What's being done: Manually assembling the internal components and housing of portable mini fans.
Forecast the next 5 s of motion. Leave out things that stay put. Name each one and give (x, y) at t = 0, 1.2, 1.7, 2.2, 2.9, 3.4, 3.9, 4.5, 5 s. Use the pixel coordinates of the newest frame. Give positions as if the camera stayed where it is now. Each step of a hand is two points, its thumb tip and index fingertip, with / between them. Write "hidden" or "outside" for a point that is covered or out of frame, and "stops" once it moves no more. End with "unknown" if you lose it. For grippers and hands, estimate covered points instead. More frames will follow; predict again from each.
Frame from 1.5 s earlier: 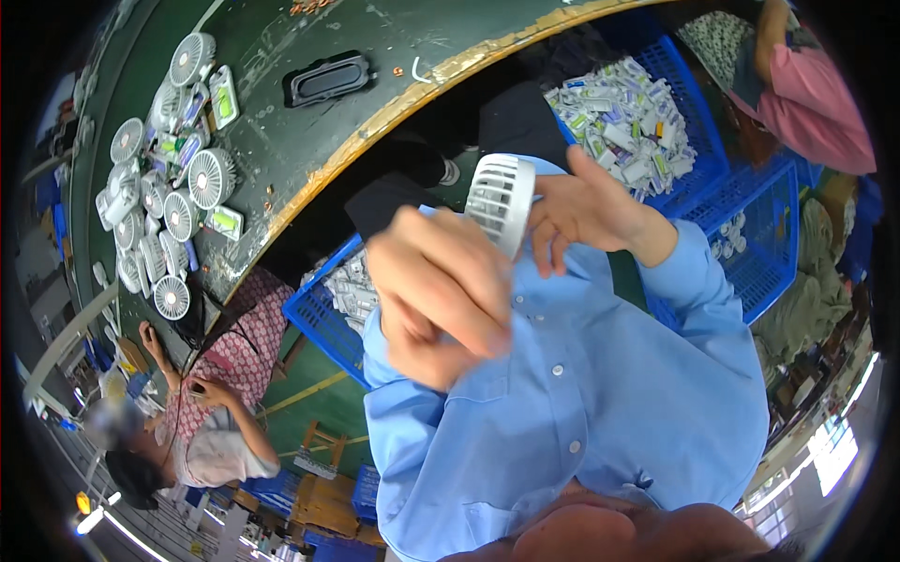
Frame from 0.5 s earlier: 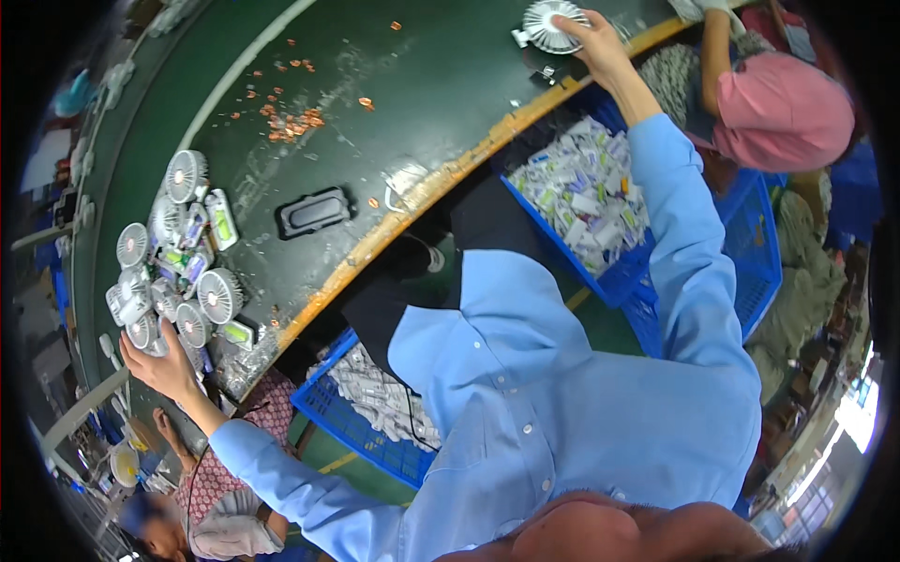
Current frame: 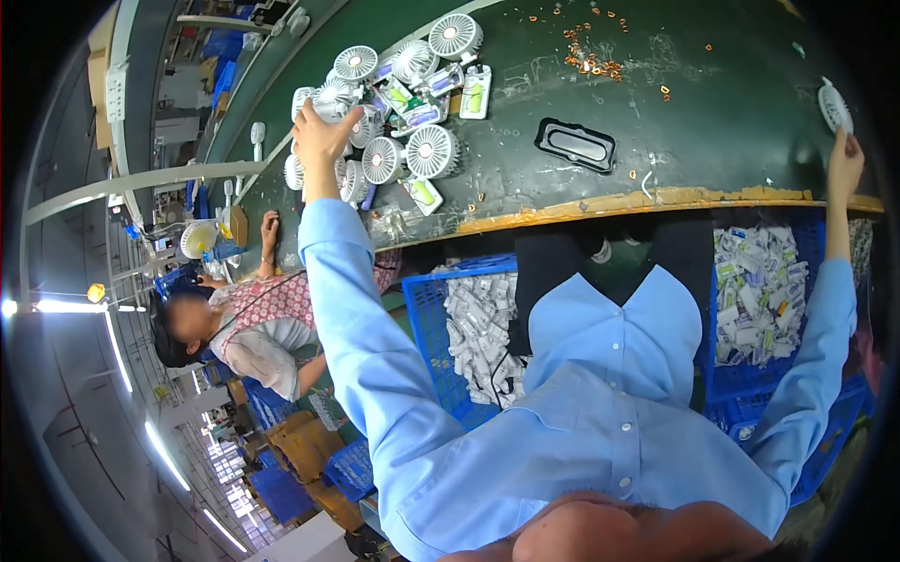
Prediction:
white round fan head: hidden hidden (343, 92) (344, 88) (307, 54) (377, 18) (582, 158) (644, 288) (666, 330)
teal battery: hidden hidden hidden hidden (388, 128) (404, 111) (649, 343) (688, 387) (693, 401)
left hand: (358, 115)/(304, 101) (400, 157)/(404, 135) (285, 217)/(279, 226) (353, 101)/(310, 103) (332, 75)/(251, 77) (389, 77)/(286, 49) (621, 226)/(550, 152) (660, 354)/(673, 346) (640, 325)/(643, 320)
right hand: (838, 133)/(846, 137) (692, 252)/(675, 230) (689, 264)/(678, 254) (670, 291)/(664, 281) (646, 276)/(645, 259) (632, 252)/(637, 218) (668, 305)/(662, 299) (678, 346)/(678, 359) (694, 363)/(699, 378)

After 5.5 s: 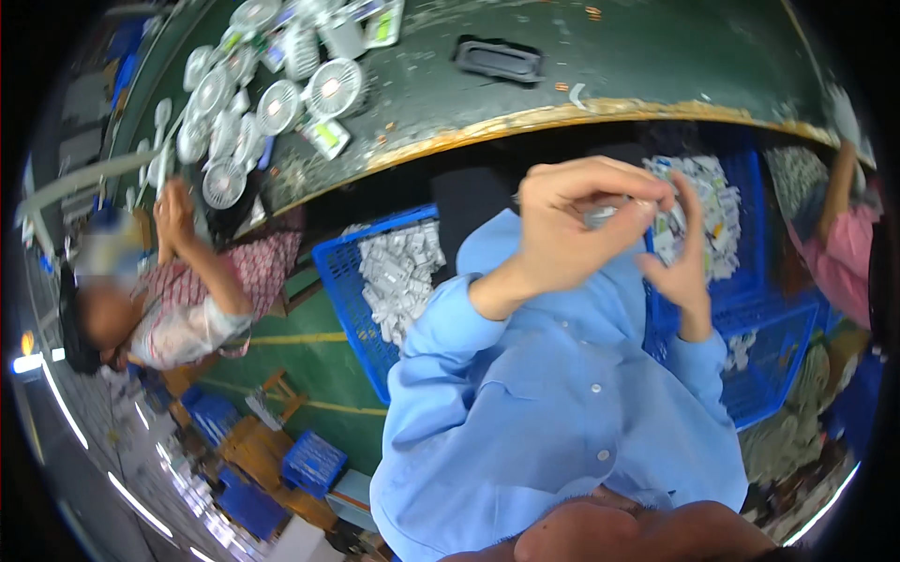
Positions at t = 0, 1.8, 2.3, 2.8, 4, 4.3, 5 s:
white round fan head: hidden (673, 278) (662, 264) (602, 186) (686, 213) (717, 128) (780, 59)
white handle housing with battery: hidden (636, 163) (689, 246) (664, 243) hidden hidden hidden
left hand: (639, 207)/(649, 188) (585, 162)/(595, 155) (627, 245)/(627, 182) (614, 229)/(628, 222) (640, 228)/(641, 186) (406, 93)/(336, 50) (289, 58)/(252, 51)
right hand: (640, 248)/(678, 182) (621, 186)/(620, 117) (704, 258)/(658, 181) (628, 235)/(630, 235) (615, 273)/(637, 181) (656, 153)/(709, 107) (727, 56)/(758, 52)

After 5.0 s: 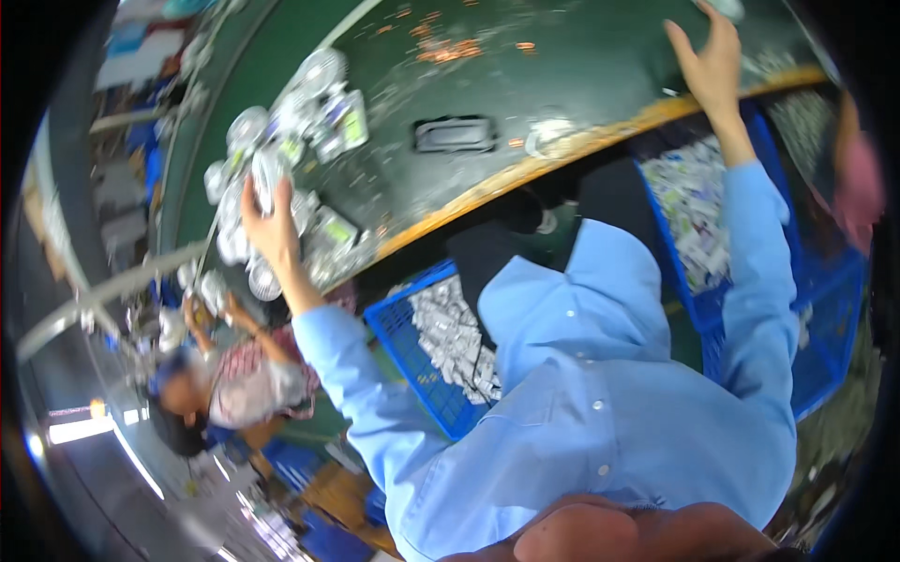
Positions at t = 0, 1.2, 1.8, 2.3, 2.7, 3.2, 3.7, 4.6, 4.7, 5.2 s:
white round fan head: (724, 7) (707, 39) (707, 39) (707, 39) hidden hidden hidden hidden hidden hidden
white round fan head: (267, 180) (453, 232) (599, 300) (544, 306) (569, 321) (616, 248) (655, 173) (725, 8) (725, 8) hidden
flat white housing with purple battery: hidden (598, 297) (634, 350) (646, 351) (659, 365) hidden hidden hidden hidden hidden
white domed fan head with copper ring: hidden (325, 162) (325, 162) (325, 162) (325, 162) (325, 162) (325, 162) (259, 151) (247, 164) (433, 220)
small white battery housing: hidden hidden hidden hidden hidden hidden hidden (370, 161) (406, 165) (544, 336)
left hand: (283, 183)/(252, 179) (394, 201)/(476, 178) (581, 322)/(584, 295) (605, 332)/(600, 328) (559, 317)/(553, 316) (578, 272)/(570, 251) (381, 171)/(319, 146) (302, 140)/(248, 105) (307, 136)/(235, 96) (487, 228)/(433, 164)
right hand: (677, 29)/(705, 8) (567, 263)/(554, 273) (602, 323)/(600, 350) (607, 321)/(608, 334) (648, 345)/(650, 353) (592, 304)/(601, 215) (699, 143)/(630, 121) (646, 24)/outside (582, 96)/(579, 37) (546, 299)/(538, 307)

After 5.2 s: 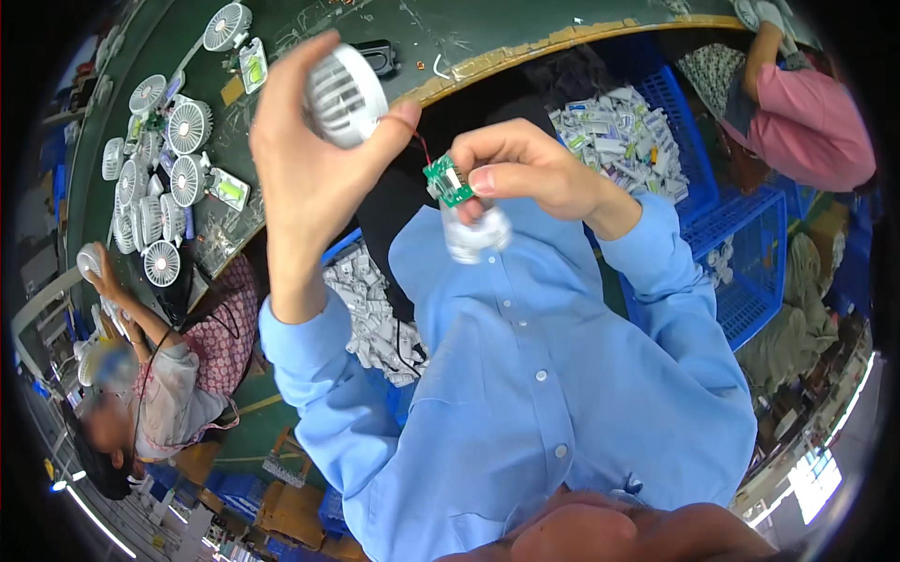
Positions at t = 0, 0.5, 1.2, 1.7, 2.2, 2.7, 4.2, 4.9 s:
white domed fan head with copper ring: (342, 96) (405, 140) (490, 210) (481, 114) (454, 127) (471, 80) outside outside
small white battery housing: (475, 233) (548, 271) hidden hidden hidden hidden hidden hidden
white round fan head: (226, 27) (226, 27) (226, 27) (226, 27) (226, 27) (226, 27) hidden (433, 142)
flat white housing with green battery: (253, 65) (253, 65) (253, 65) (253, 65) (253, 65) (253, 65) (492, 143) (542, 206)
left hand: (401, 113)/(345, 49) (503, 250)/(518, 234) (417, 220)/(397, 198) (364, 195)/(362, 167) (383, 165)/(427, 118) (390, 125)/(396, 107) (451, 137)/(443, 80) (476, 182)/(481, 166)
right hand: (473, 184)/(463, 202) (512, 239)/(511, 251) (632, 186)/(631, 199) (520, 148)/(472, 150) (489, 188)/(477, 132) (475, 149)/(507, 55) (467, 116)/(475, 114) (494, 188)/(511, 204)

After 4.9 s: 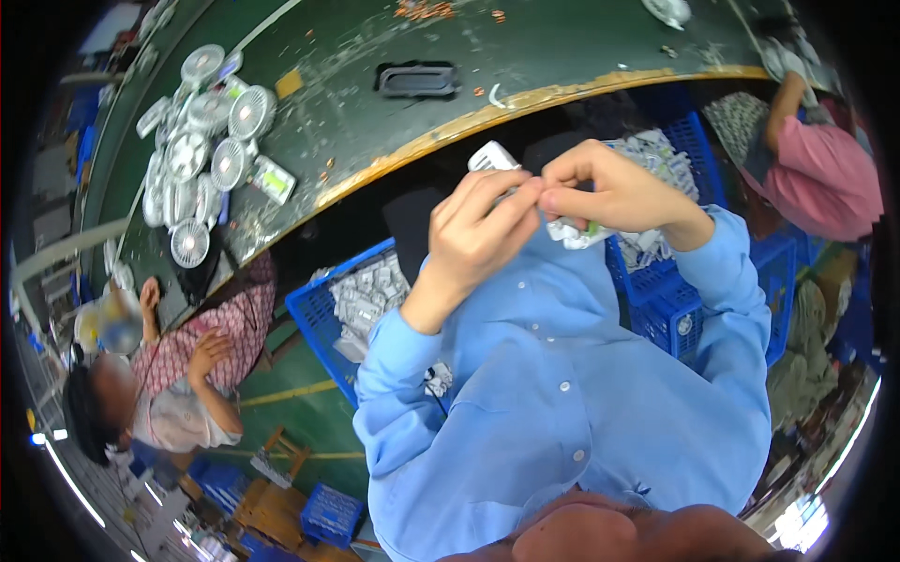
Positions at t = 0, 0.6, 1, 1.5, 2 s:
white round fan head: (492, 159) (501, 179) (539, 187) (612, 33) outside
white open fan head with blades: (187, 155) (187, 155) (187, 155) (175, 166) (153, 150)
left hand: (525, 202)/(535, 188) (448, 202)/(444, 173) (433, 179)/(450, 154) (198, 160)/(153, 170) (172, 144)/(128, 155)
right hand: (545, 209)/(557, 226) (632, 198)/(633, 187) (541, 242)/(560, 146) (615, 50)/(648, 31) (628, 18)/(662, 8)

